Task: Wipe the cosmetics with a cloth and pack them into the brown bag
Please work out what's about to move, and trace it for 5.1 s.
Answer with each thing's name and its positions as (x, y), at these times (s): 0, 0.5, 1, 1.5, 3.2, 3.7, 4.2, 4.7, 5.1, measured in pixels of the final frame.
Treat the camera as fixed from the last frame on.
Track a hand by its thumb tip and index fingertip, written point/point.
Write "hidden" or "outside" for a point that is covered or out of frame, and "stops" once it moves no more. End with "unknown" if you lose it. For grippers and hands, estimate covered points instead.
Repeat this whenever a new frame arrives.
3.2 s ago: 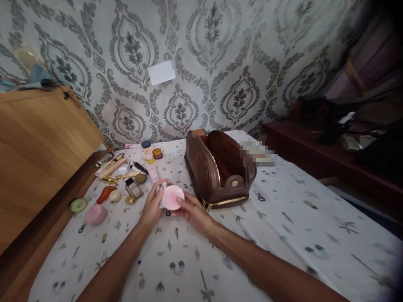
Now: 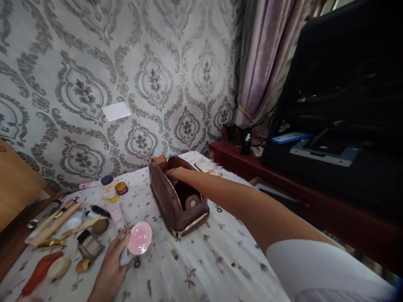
round pink powder jar: (140, 238) (140, 239) (141, 236) (146, 240) (148, 241) (148, 239) (144, 236) (146, 238) (143, 238)
white wiping cloth: hidden hidden hidden (129, 253) (135, 264) (131, 251) (132, 249) (137, 247) (128, 249)
left hand: (128, 234)/(130, 229) (129, 232)/(131, 228) (129, 232)/(131, 227) (135, 233)/(138, 227) (132, 235)/(143, 234) (125, 232)/(135, 227) (142, 248)/(141, 222) (149, 253)/(140, 223) (147, 254)/(141, 224)

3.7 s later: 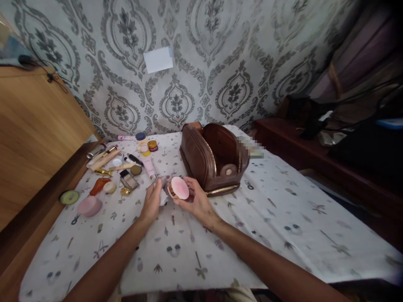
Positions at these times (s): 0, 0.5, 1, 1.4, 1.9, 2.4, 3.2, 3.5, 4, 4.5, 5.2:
round pink powder jar: (179, 189) (178, 185) (179, 187) (176, 186) (175, 186) (178, 193) (172, 205) (177, 196) (180, 197) (177, 203) (173, 203)
white wiping cloth: (163, 193) (166, 191) (168, 192) (163, 191) (162, 191) (163, 198) (165, 205) (166, 207) (167, 185) (165, 203) (165, 206)
left hand: (160, 178)/(167, 178) (176, 193)/(174, 175) (178, 199)/(173, 176) (179, 198)/(174, 177) (174, 194)/(171, 177) (173, 194)/(171, 181) (168, 184)/(173, 190) (165, 184)/(177, 191) (165, 183)/(168, 179) (167, 182)/(175, 183) (167, 186)/(175, 189)
right hand: (173, 200)/(181, 178) (183, 189)/(179, 184) (181, 189)/(178, 182) (180, 192)/(175, 182) (177, 193)/(177, 183) (172, 208)/(179, 178) (171, 225)/(172, 188) (173, 213)/(177, 182) (176, 209)/(178, 182) (170, 223)/(172, 187) (169, 218)/(173, 188)

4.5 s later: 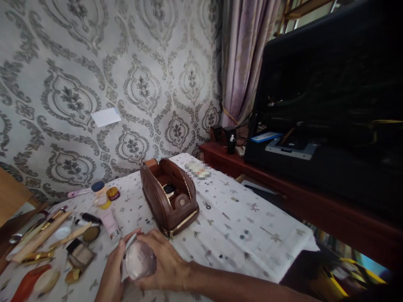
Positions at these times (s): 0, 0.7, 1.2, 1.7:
round pink powder jar: (140, 260) (135, 262) (139, 256) (142, 252)
left hand: (124, 237)/(137, 233) (127, 241)/(139, 241) (130, 247)/(136, 238) (133, 245)/(134, 229)
right hand: (133, 295)/(132, 240) (130, 288)/(131, 241) (138, 278)/(134, 236) (130, 285)/(138, 233)

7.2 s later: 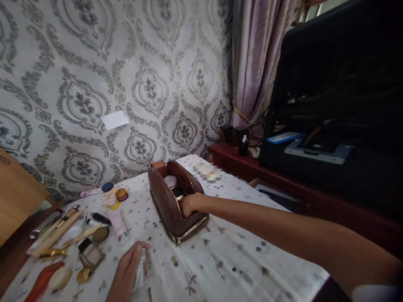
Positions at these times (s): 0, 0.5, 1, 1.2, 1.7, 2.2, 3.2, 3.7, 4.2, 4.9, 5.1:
white wiping cloth: (140, 270) (140, 270) (139, 271) (133, 268) (125, 265) (94, 258) (82, 248) stops
left hand: (142, 242)/(149, 248) (141, 244)/(149, 248) (141, 244)/(149, 248) (135, 240)/(143, 245) (125, 238)/(134, 243) (82, 243)/(90, 240) (75, 246)/(82, 242) (82, 244)/(87, 245) stops

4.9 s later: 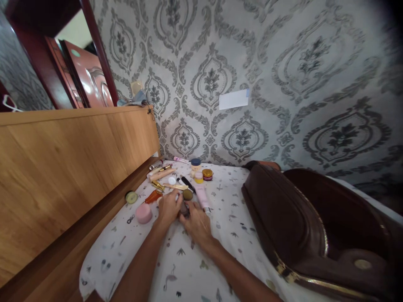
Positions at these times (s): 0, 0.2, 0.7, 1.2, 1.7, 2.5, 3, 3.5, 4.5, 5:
white wiping cloth: (178, 197) (178, 198) hidden hidden hidden (195, 212) (199, 219) (204, 226) (202, 232) (202, 236)
red jar with amber lid: (207, 174) (207, 174) (207, 174) (207, 174) (210, 174) (214, 223) (214, 228) (214, 219) (213, 223) (214, 227)
left hand: (181, 195)/(180, 197) (181, 195)/(180, 197) (180, 195)/(181, 197) (180, 195)/(181, 197) (181, 196)/(181, 197) (192, 196)/(197, 199) (211, 209)/(214, 216) (208, 203)/(215, 211) (207, 207)/(209, 209) (204, 207)/(211, 212)
right hand: (183, 213)/(184, 204) (184, 213)/(184, 204) (192, 187)/(189, 187) (205, 177)/(206, 169) (206, 177)/(212, 169) (206, 229)/(211, 214) (206, 234)/(209, 219) (220, 223)/(216, 214) (208, 231)/(213, 211) (209, 236)/(212, 216)

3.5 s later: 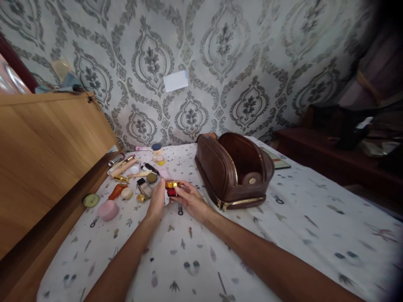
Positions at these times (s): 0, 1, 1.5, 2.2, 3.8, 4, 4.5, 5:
white wiping cloth: (166, 197) (165, 202) (166, 205) (166, 205) (187, 216) (188, 219) (202, 211) (202, 212)
red jar with amber lid: (172, 189) (175, 191) (175, 194) (173, 193) (199, 193) (197, 195) (237, 149) (244, 154)
left hand: (164, 177)/(174, 182) (166, 181)/(169, 182) (164, 182)/(170, 184) (166, 181)/(170, 184) (191, 205)/(180, 190) (195, 212)/(178, 191) (197, 192)/(208, 200) (201, 191)/(211, 204)
right hand: (175, 189)/(173, 184) (168, 199)/(172, 183) (167, 202)/(170, 187) (169, 205)/(170, 182) (200, 206)/(196, 182) (197, 209)/(195, 184) (234, 160)/(232, 145) (243, 162)/(239, 156)

